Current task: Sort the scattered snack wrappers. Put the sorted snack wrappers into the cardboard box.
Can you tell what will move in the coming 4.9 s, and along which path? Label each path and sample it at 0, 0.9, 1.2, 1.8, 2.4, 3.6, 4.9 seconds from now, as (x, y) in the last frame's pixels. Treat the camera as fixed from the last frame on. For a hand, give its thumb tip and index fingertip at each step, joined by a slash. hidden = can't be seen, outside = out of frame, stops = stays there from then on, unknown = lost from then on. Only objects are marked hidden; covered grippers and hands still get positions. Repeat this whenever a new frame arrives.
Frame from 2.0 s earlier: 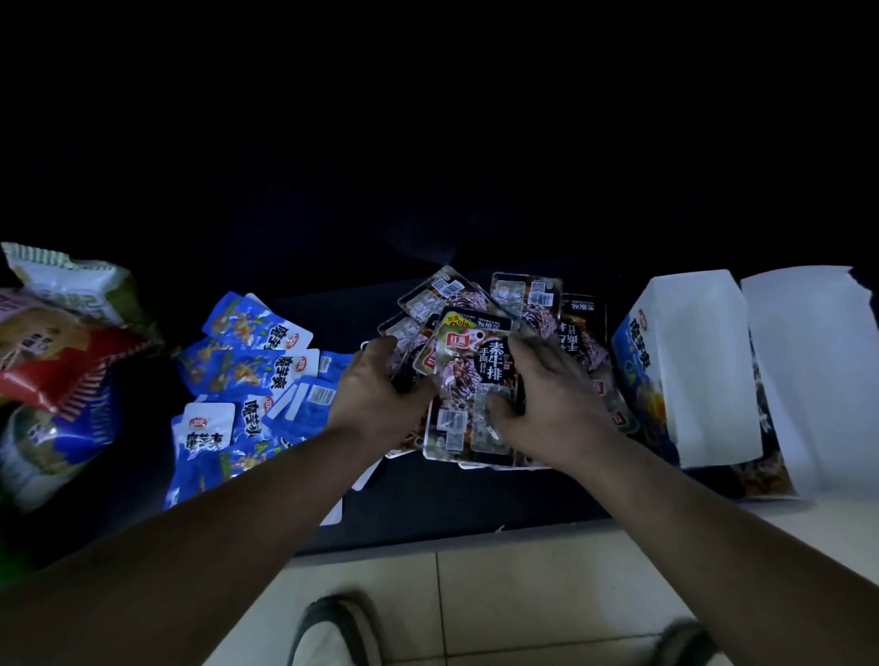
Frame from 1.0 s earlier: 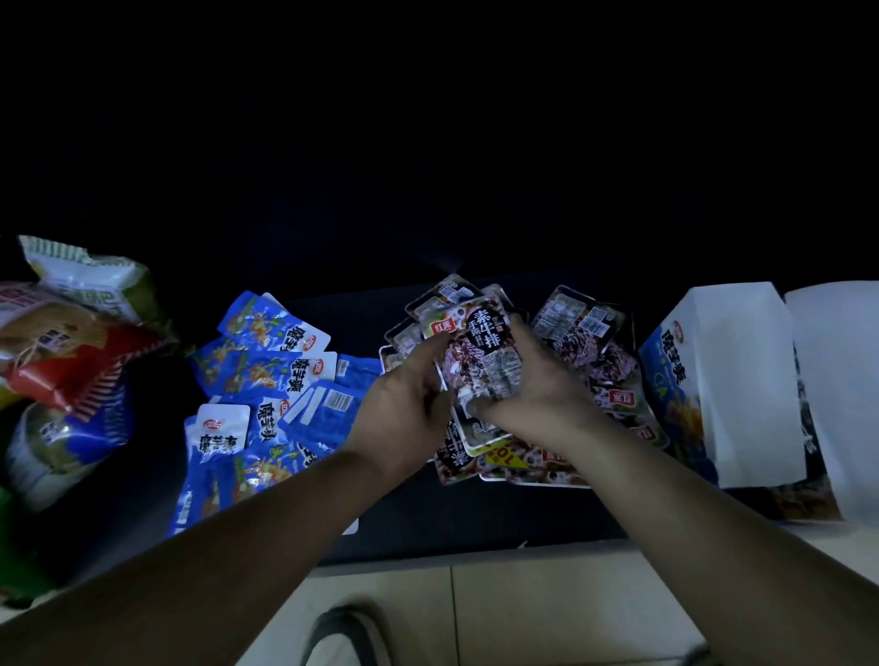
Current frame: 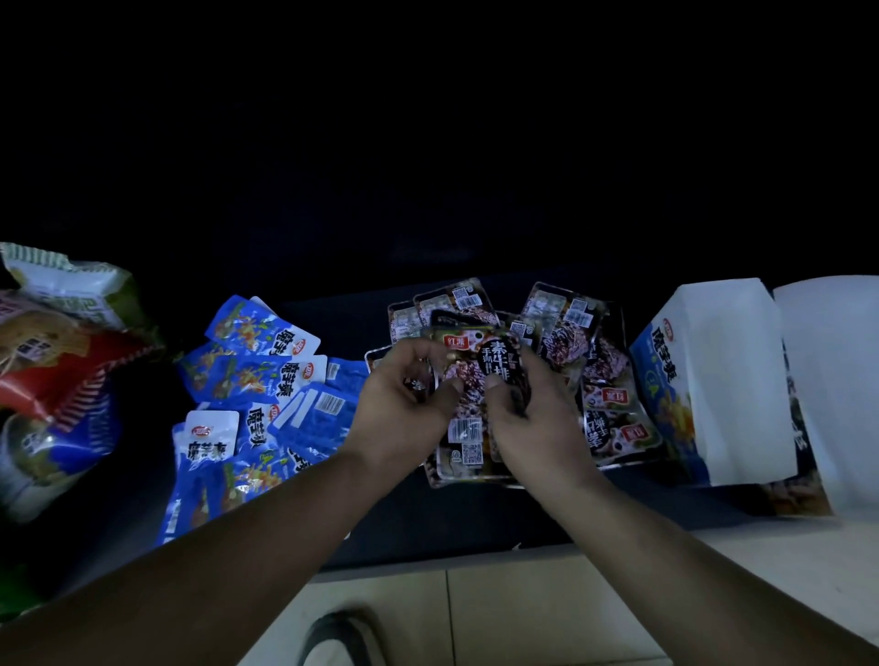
stack of dark snack packets: (475, 391) (820, 446) outside (861, 382) (816, 418) (813, 374) (763, 375)
left hand: (453, 380)/(450, 363) outside outside (798, 426)/(861, 371) (773, 436)/(814, 393) (766, 393)/(796, 366) (719, 418)/(747, 349)
right hand: (487, 375)/(521, 336) outside/(848, 338) outside outside (820, 441)/(845, 381) (861, 395)/outside (804, 419)/(796, 364)

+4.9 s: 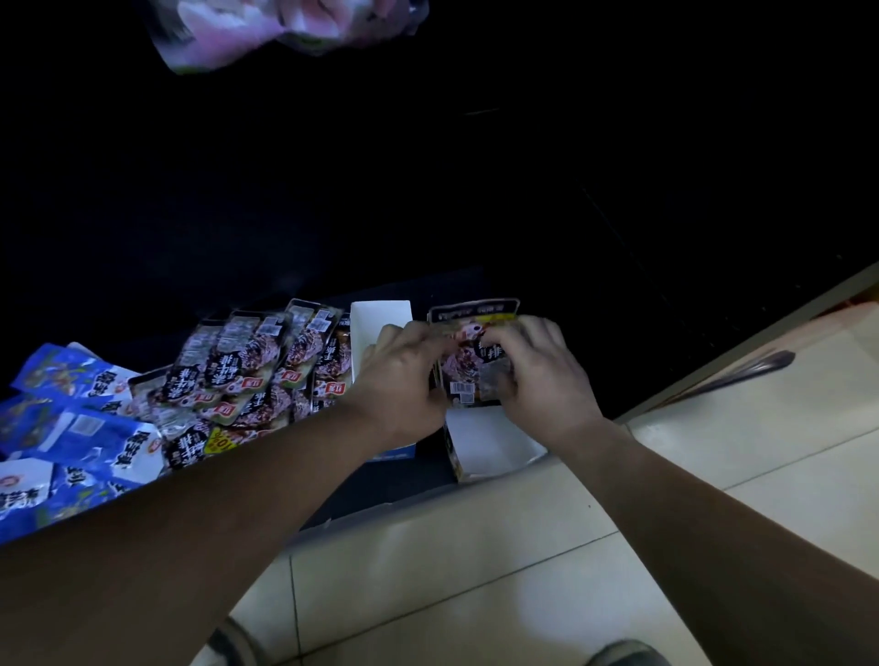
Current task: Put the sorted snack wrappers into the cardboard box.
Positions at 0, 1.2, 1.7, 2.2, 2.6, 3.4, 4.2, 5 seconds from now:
stack of dark snack packets: (474, 354) (461, 352) (463, 341) (460, 326) stops
stack of dark snack packets: hidden hidden hidden hidden (261, 376) (233, 377) (276, 381) (285, 385)
blue and white cardboard box: (379, 336) (379, 336) (392, 367) (380, 373) (408, 387) stops
left hand: (437, 388)/(455, 338) (430, 427)/(431, 379) (425, 434)/(440, 389) (398, 411)/(394, 363) (400, 439)/(400, 390) (173, 421)/(177, 387) (225, 423)/(238, 376) (270, 413)/(259, 369)
right hand: (500, 381)/(489, 344) (470, 411)/(439, 366) (463, 404)/(442, 341) (449, 374)/(443, 371) (415, 395)/(422, 372) (237, 369)/(287, 348) (263, 403)/(306, 348) (277, 388)/(303, 340)

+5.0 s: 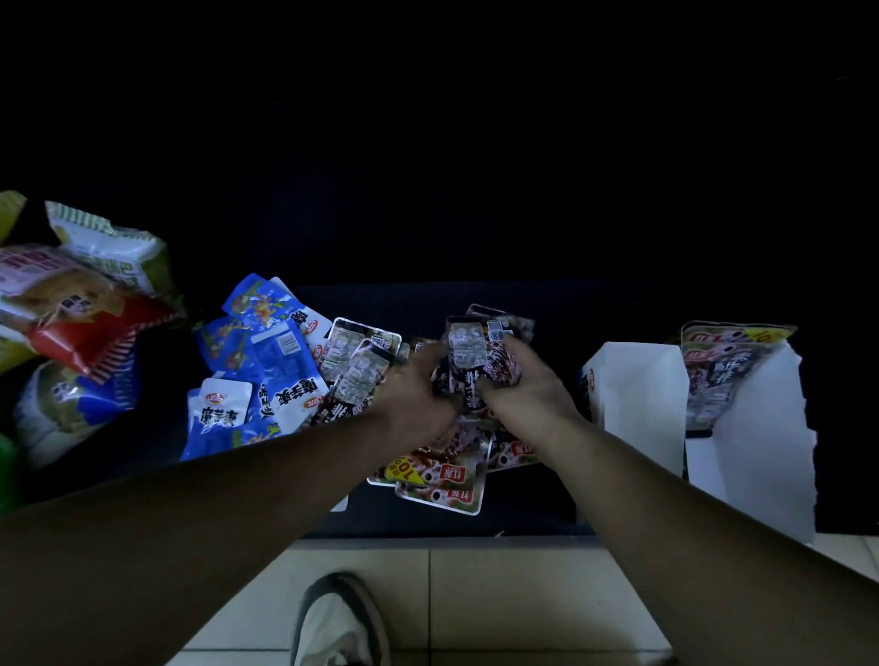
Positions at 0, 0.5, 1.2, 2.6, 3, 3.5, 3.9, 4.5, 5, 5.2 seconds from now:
stack of dark snack packets: (475, 371) (474, 366) (605, 346) (736, 431) (731, 420) (722, 415) stops
stack of dark snack packets: hidden hidden hidden (434, 436) (434, 436) (434, 436) (408, 452) (421, 444) (431, 449) (424, 440)
left hand: (463, 400)/(454, 348) (465, 358)/(447, 318) (596, 368)/(641, 291) (701, 449)/(742, 412) (638, 449)/(680, 411) (450, 470)/(457, 449) (364, 438)/(359, 379) (367, 398)/(361, 348) (407, 411)/(387, 335) (387, 397)/(368, 341)
right hand: (476, 376)/(504, 327) (494, 364)/(501, 300) (662, 384)/(675, 298) (807, 479)/(789, 440) (717, 481)/(703, 409) (487, 434)/(478, 419) (421, 473)/(465, 370) (448, 444)/(491, 351) (460, 418)/(511, 358) (449, 450)/(506, 365)

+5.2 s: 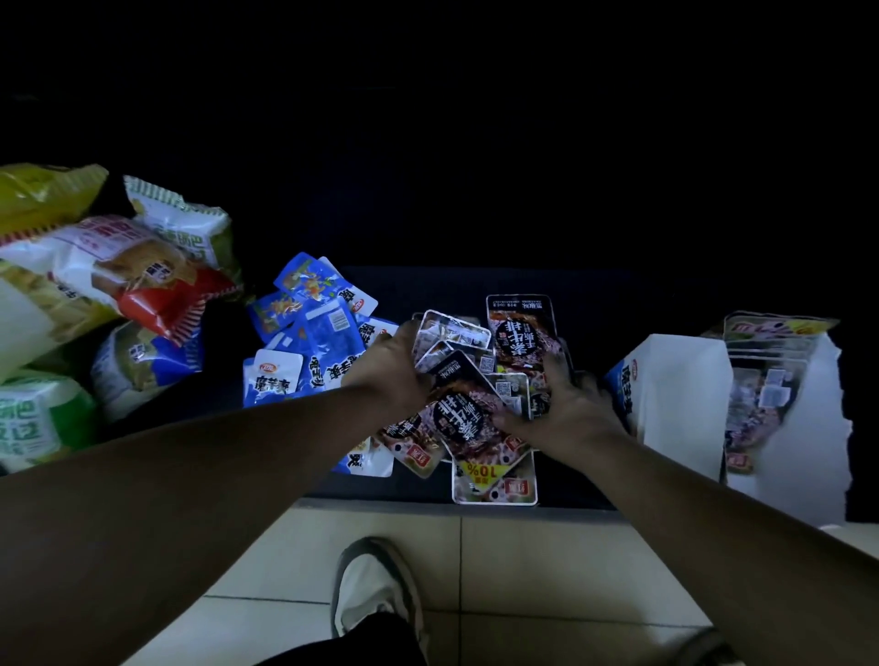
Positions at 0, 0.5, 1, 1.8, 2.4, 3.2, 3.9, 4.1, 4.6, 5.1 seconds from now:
stack of dark snack packets: (467, 415) (484, 396) (477, 393) (471, 403) (510, 367) (817, 386) (761, 483) (770, 460) (752, 451) (750, 434)
left hand: (433, 373)/(415, 320) (437, 400)/(428, 354) (459, 390)/(463, 345) (468, 403)/(475, 340) (500, 348)/(511, 318) (735, 405)/(818, 372) (690, 466)/(738, 464) (667, 497)/(721, 465) (652, 517)/(709, 506) (582, 431)/(602, 426)
right hand: (493, 424)/(547, 349) (497, 414)/(559, 339) (474, 419)/(522, 327) (487, 404)/(500, 336) (539, 367)/(544, 308) (859, 397)/outside (792, 523)/(777, 498) (744, 516)/(699, 504) (748, 529)/(721, 435) (658, 453)/(643, 458)

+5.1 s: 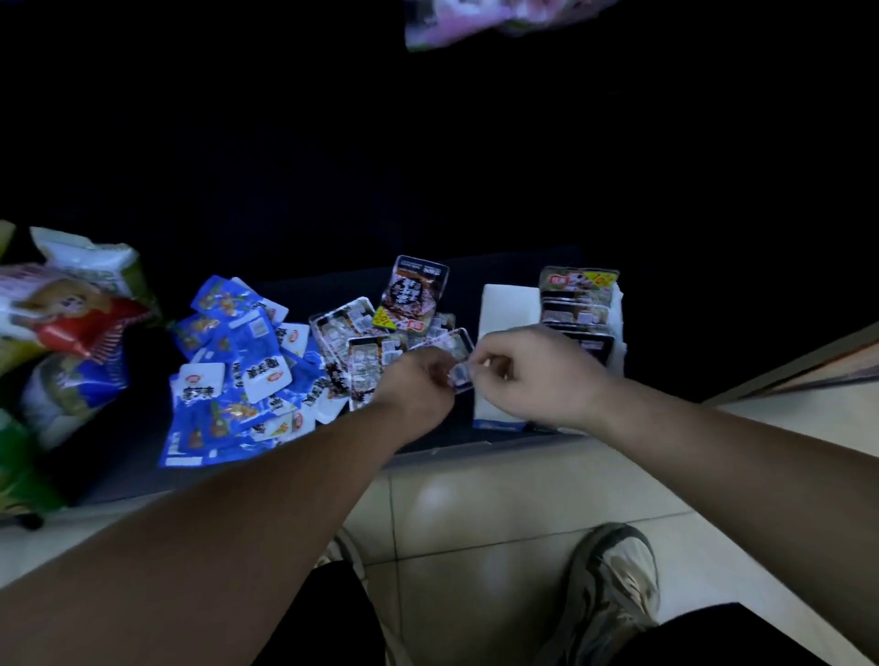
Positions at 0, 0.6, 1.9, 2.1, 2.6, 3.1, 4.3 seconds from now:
stack of dark snack packets: (391, 334) (382, 349) (394, 359) (395, 355) (411, 349) (419, 343) (465, 243)
left hand: (447, 376)/(460, 369) (366, 372)/(338, 329) (384, 375)/(354, 316) (390, 373)/(359, 311) (405, 369)/(388, 307) (409, 358)/(404, 309) (445, 263)/(442, 249)
right hand: (468, 368)/(471, 379) (376, 373)/(423, 292) (385, 348)/(437, 340) (395, 365)/(441, 322) (413, 347)/(426, 316) (415, 346)/(429, 302) (487, 272)/(481, 237)

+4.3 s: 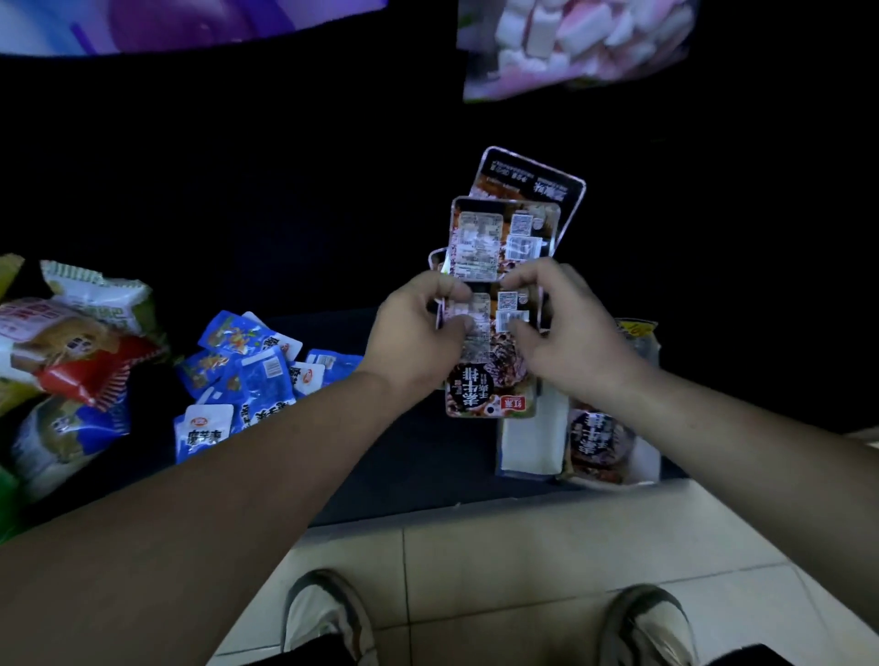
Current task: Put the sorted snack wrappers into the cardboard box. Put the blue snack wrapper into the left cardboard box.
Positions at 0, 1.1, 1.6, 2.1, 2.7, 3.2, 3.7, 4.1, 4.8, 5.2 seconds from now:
stack of dark snack packets: (499, 295) (626, 439) (609, 449) (618, 442) stops
pile of blue snack packets: (250, 378) (250, 378) (250, 378) (250, 378) (250, 378) (250, 378) (250, 378) (250, 378) (281, 404) (298, 412)
dark and white cardboard box: (618, 433) (618, 433) (618, 433) (605, 415) (602, 414) (621, 398) stops
left hand: (477, 315)/(475, 301) (564, 444)/(596, 445) (568, 492)/(600, 490) (593, 492)/(622, 444) (560, 484)/(567, 436) (333, 512)/(326, 476) (347, 488)/(339, 458) (270, 479)/(268, 457) (293, 415)/(270, 394) (276, 359)/(249, 329)
right hand: (521, 325)/(517, 289) (669, 474)/(675, 459) (631, 450)/(623, 384) (631, 418)/(658, 365) (641, 439)/(644, 407) (385, 488)/(393, 452) (444, 465)/(455, 432) (345, 457)/(357, 422) (324, 399)/(344, 371) (325, 434)/(347, 379)

